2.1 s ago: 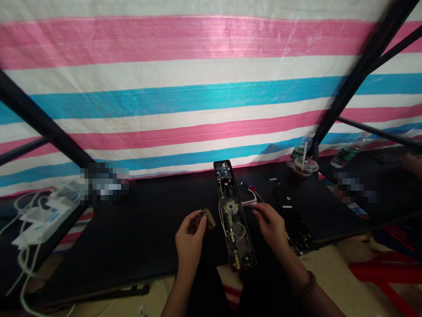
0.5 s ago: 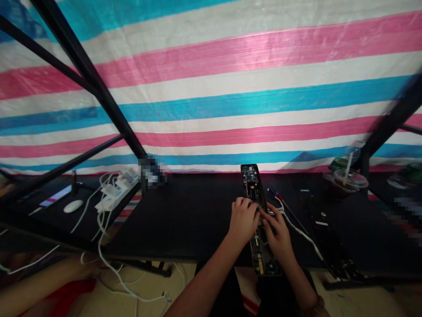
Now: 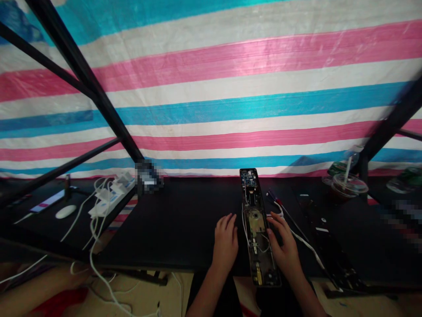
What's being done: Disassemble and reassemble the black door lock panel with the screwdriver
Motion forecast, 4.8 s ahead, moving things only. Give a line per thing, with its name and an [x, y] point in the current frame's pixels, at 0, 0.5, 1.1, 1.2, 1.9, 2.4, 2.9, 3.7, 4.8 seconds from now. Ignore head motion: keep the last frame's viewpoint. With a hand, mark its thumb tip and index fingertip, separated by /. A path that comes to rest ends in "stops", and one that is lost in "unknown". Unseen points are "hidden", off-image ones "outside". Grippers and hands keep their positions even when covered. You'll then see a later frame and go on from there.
white connector cable: [300, 238] [300, 238] [286, 213] [290, 227] [286, 203] [299, 198] hidden hidden [291, 208]
left hand: [235, 229]/[239, 218] [235, 234]/[238, 227] [241, 231]/[244, 233] [241, 230]/[244, 232] [255, 233]/[243, 216] [256, 234]/[243, 217] [256, 234]/[243, 217] [256, 236]/[243, 219] [253, 234]/[241, 219]
right hand: [270, 230]/[266, 221] [275, 227]/[269, 222] [284, 205]/[280, 201] [277, 199]/[274, 196] [272, 169]/[268, 167] [256, 175]/[255, 177] [258, 183]/[258, 186] [256, 186]/[255, 187] [251, 203]/[249, 202]

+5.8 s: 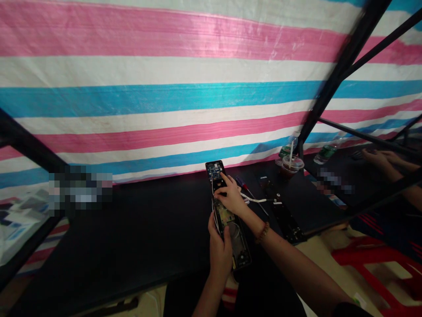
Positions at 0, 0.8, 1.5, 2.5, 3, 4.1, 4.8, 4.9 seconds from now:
left hand: [225, 225]/[213, 214] [224, 225]/[213, 213] [225, 226]/[213, 213] [226, 226]/[214, 213] [223, 226]/[213, 212] [223, 231]/[221, 217] [224, 230]/[217, 216] [225, 230]/[215, 215]
right hand: [217, 196]/[214, 196] [218, 197]/[214, 198] [218, 197]/[215, 197] [217, 197]/[215, 193] [213, 186]/[210, 187] [211, 195]/[205, 191] [214, 178]/[211, 178] [211, 179]/[211, 181]

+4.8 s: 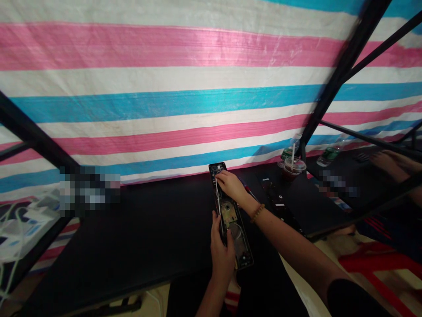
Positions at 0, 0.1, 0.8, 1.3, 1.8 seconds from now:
right hand: [216, 180]/[214, 180] [214, 180]/[214, 182] [215, 181]/[213, 182] [246, 164]/[246, 160] [284, 166]/[295, 158]

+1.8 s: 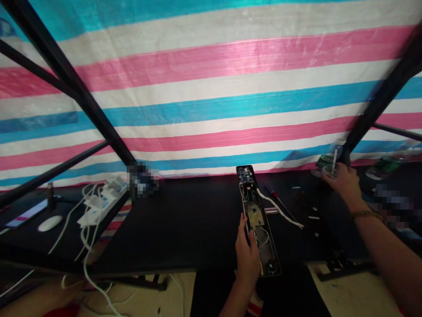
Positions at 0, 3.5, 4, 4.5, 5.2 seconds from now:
plastic drink cup with straw: [333, 177] hidden hidden [306, 250] [333, 177]

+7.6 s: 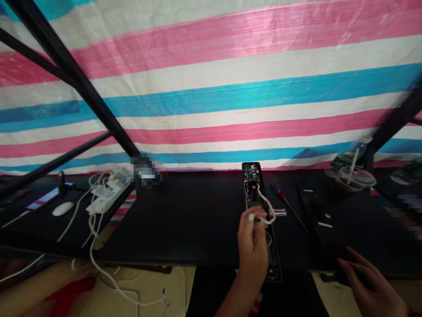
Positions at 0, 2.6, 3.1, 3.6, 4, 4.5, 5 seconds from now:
white connector cable: [271, 210] [243, 209] [225, 201] [269, 232] stops
black lock back plate: [326, 229] hidden hidden [273, 209] [264, 213] [261, 215] [262, 218]
left hand: [262, 219]/[270, 216] [241, 216]/[245, 214] [214, 202]/[217, 204] unknown

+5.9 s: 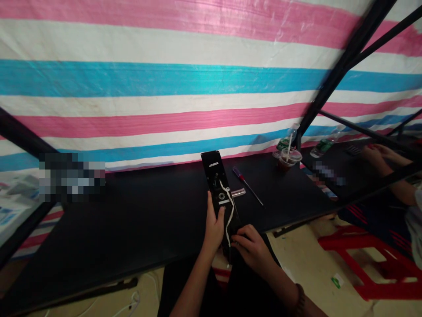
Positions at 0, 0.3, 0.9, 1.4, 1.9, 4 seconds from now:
red and blue handled screwdriver: [245, 183] [245, 183] [245, 183] [245, 183] [245, 183] [220, 250]
left hand: [221, 204]/[209, 191] [218, 205]/[209, 192] [219, 209]/[209, 195] [217, 208]/[209, 195] [217, 209]/[210, 196] [195, 223]/[193, 215]
right hand: [235, 243]/[229, 240] [230, 240]/[228, 241] [231, 244]/[229, 242] [231, 244]/[224, 240] [245, 206]/[243, 204] unknown

